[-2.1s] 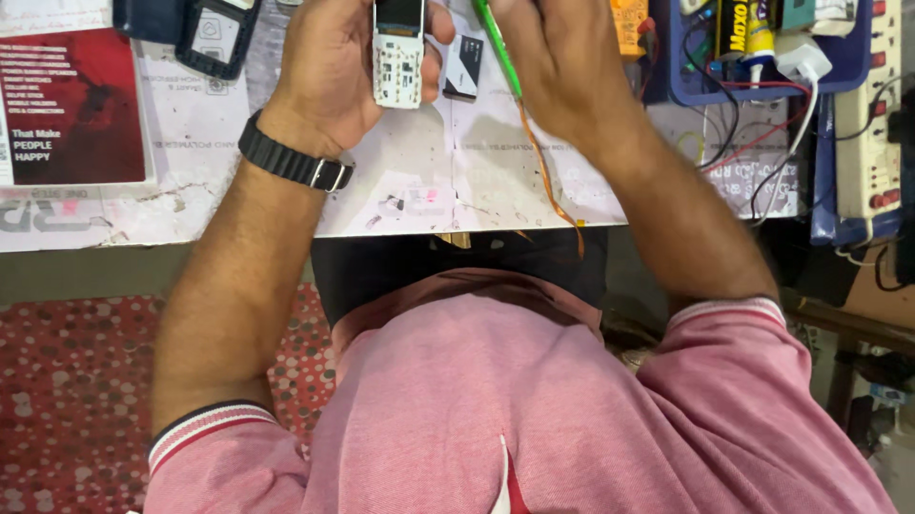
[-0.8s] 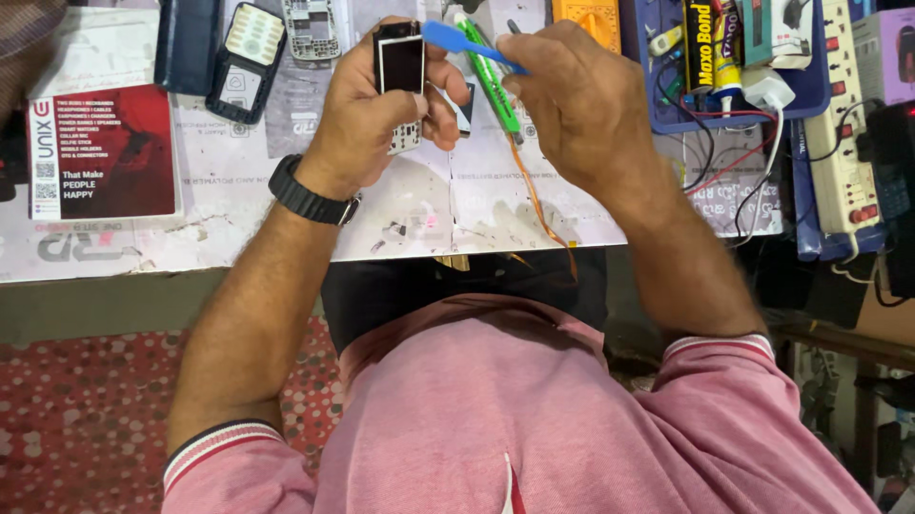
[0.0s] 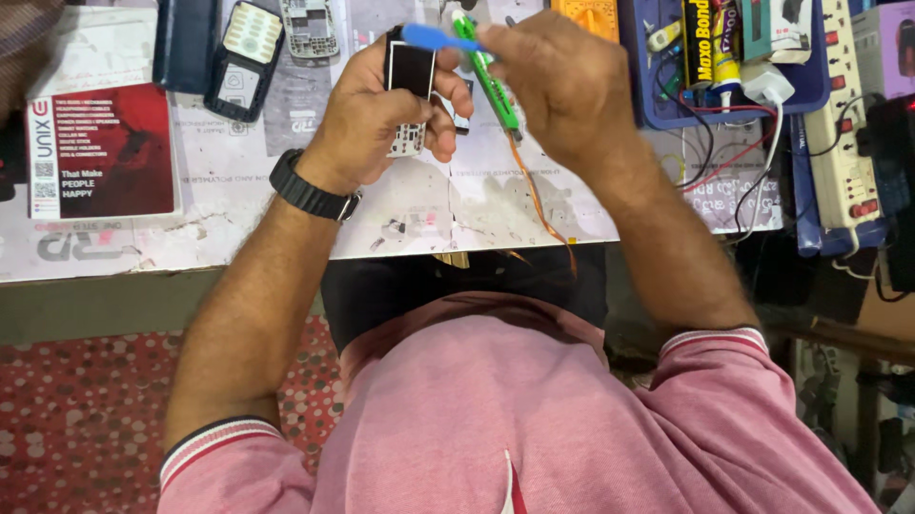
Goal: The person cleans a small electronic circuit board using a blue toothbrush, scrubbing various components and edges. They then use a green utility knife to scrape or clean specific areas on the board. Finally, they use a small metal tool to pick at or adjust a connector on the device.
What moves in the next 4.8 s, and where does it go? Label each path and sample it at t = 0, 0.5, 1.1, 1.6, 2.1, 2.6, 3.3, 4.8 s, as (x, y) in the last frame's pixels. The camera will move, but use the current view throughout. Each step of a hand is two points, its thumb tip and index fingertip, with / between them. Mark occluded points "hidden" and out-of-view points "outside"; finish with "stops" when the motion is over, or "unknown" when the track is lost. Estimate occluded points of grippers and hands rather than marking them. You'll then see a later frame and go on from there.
blue toothbrush: (466, 44) (449, 59) (447, 81) (444, 88) (468, 54) (459, 65) (433, 170) (442, 72)
left hand: (421, 112)/(454, 58) (419, 112)/(454, 61) (347, 15)/(446, 50) (340, 18)/(446, 50) (339, 11)/(444, 50) (345, 24)/(438, 58) (330, 27)/(435, 36) (317, 23)/(452, 25)
right hand: (498, 60)/(484, 35) (484, 77)/(466, 47) (482, 92)/(466, 73) (474, 99)/(465, 70) (469, 75)/(476, 31) (429, 88)/(445, 45) (422, 153)/(438, 133) (461, 89)/(460, 51)

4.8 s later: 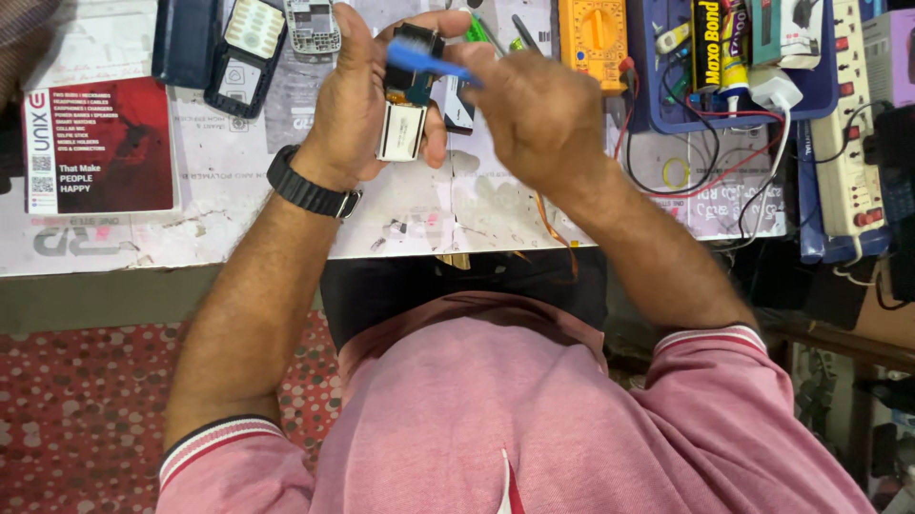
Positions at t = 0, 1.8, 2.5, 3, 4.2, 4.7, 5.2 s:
phone circuit board with screen: (409, 94) (392, 91) (357, 70) (361, 75) (354, 67) (322, 42) (270, 70)
blue toothbrush: (452, 71) (511, 48) (390, 96) (385, 82) (396, 94) (364, 87) (345, 102)
left hand: (326, 18)/(462, 23) (345, 5)/(442, 44) (310, 7)/(386, 24) (326, 1)/(387, 33) outside/(364, 25) outside/(327, 11) outside/(272, 7)
right hand: (470, 89)/(471, 50) (465, 33)/(479, 45) (426, 146)/(408, 91) (415, 133)/(399, 80) (439, 142)/(410, 101) (435, 106)/(377, 85) (403, 102)/(372, 96)

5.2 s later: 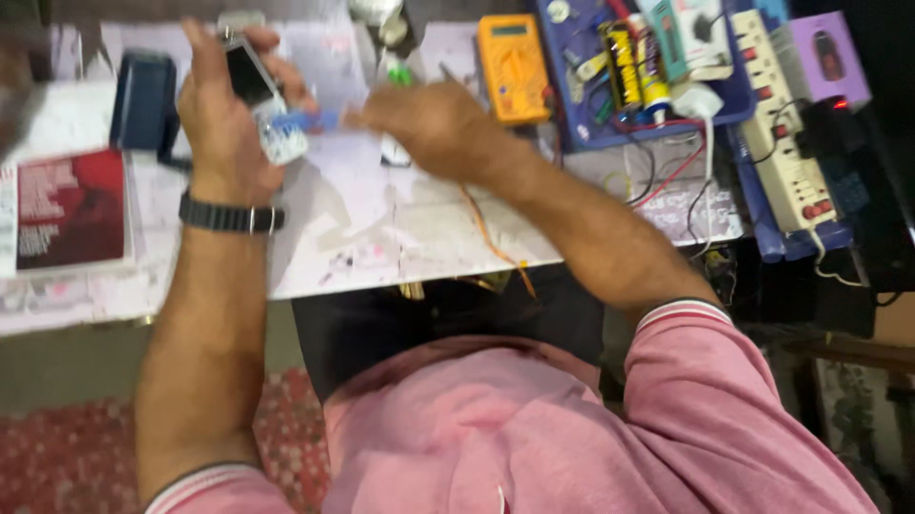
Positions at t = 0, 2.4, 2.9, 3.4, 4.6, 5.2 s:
phone circuit board with screen: (263, 97) hidden hidden hidden (365, 73) (373, 81)
blue toothbrush: (326, 120) (425, 172) (424, 173) (420, 157) (409, 35) (401, 38)
right hand: (376, 121)/(348, 115) (357, 201)/(391, 164) (358, 201)/(391, 165) (382, 192)/(401, 146) (450, 48)/(425, 23) (452, 50)/(430, 28)

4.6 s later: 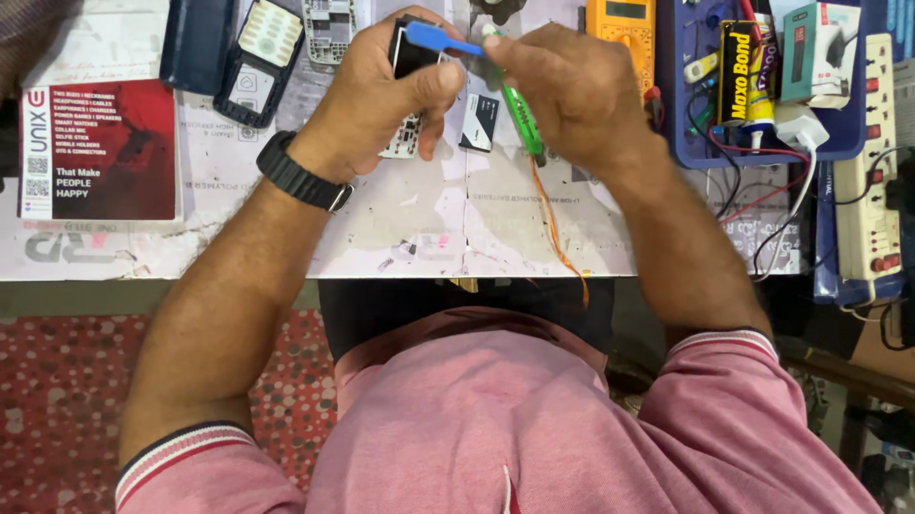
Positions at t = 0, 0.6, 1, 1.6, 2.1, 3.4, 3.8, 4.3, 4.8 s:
phone circuit board with screen: (413, 89) (420, 94) (419, 96) (427, 117) (420, 125) (417, 130) (403, 116) (396, 109) (418, 90)
blue toothbrush: (469, 49) (459, 51) (481, 54) (476, 72) (506, 80) (483, 88) (442, 138) (464, 145) (502, 119)
left hand: (452, 64)/(456, 55) (464, 84)/(463, 76) (463, 82)/(462, 76) (473, 105)/(472, 99) (464, 110)/(463, 105) (426, 75)/(451, 107) (370, 44)/(437, 72) (354, 37)/(421, 65) (347, 34)/(399, 57)
right hand: (513, 63)/(491, 39) (515, 66)/(496, 45) (534, 75)/(516, 52) (535, 89)/(517, 69) (550, 98)/(537, 78) (536, 103)/(516, 90) (486, 157)/(466, 145) (494, 170)/(477, 155) (465, 140)/(471, 121)

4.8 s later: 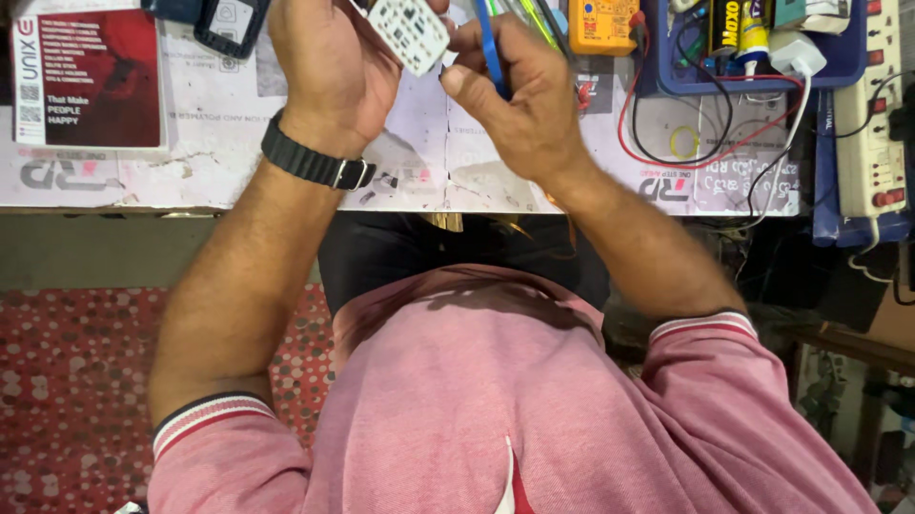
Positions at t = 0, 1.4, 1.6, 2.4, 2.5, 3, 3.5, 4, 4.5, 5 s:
phone circuit board with screen: (399, 20) hidden (433, 55) (373, 67) (373, 65) (376, 57) (366, 28) (393, 72) (404, 74) (410, 77)
blue toothbrush: (490, 49) hidden outside (445, 36) (443, 43) (457, 58) (498, 42) (470, 70) (469, 81) (471, 78)
left hand: outside outside/(394, 10) (340, 12)/outside (325, 14)/(399, 16) (317, 8)/(392, 6) (363, 56)/(394, 1) (382, 35)/(405, 11) (411, 66)/(403, 21) (410, 68)/(412, 16) (412, 69)/(415, 19)

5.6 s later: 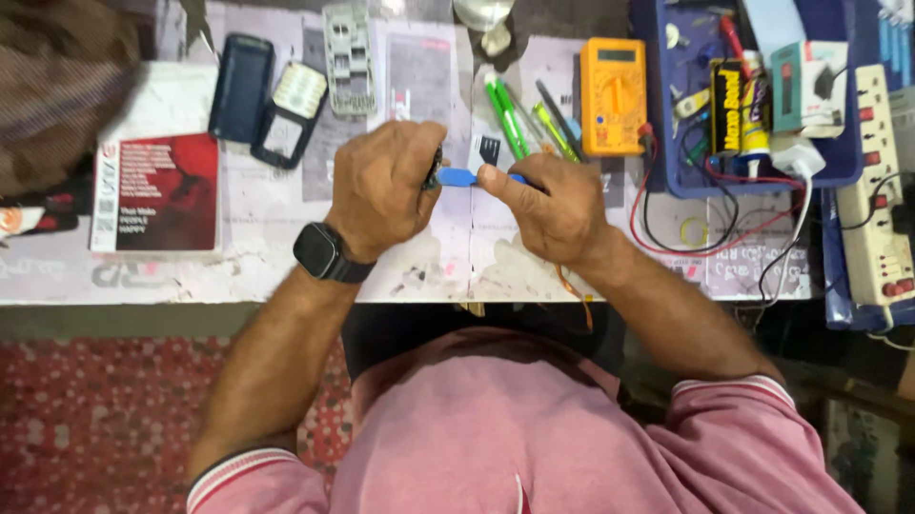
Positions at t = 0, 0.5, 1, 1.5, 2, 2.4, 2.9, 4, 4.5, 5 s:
phone circuit board with screen: (433, 167) (429, 162) (432, 155) (434, 154) (439, 161) (452, 166) (458, 155) (440, 162) stops
blue toothbrush: (488, 177) (489, 158) (484, 158) (486, 152) (489, 154) (507, 163) (513, 160) (496, 161) (500, 172) (497, 159)
left hand: (435, 160)/(440, 125) (439, 149)/(436, 125) (433, 149)/(432, 118) (438, 149)/(433, 123) (435, 150)/(439, 120) (447, 153)/(439, 129) (447, 146)/(459, 71) (457, 162)/(451, 133) stops
right hand: (507, 176)/(484, 162) (504, 166)/(485, 149) (500, 163)/(481, 147) (496, 167)/(484, 150) (505, 167)/(491, 147) (542, 171)/(504, 161) (556, 160)/(494, 152) (527, 171)/(498, 153) (521, 175)/(500, 156) (517, 177)/(493, 160)

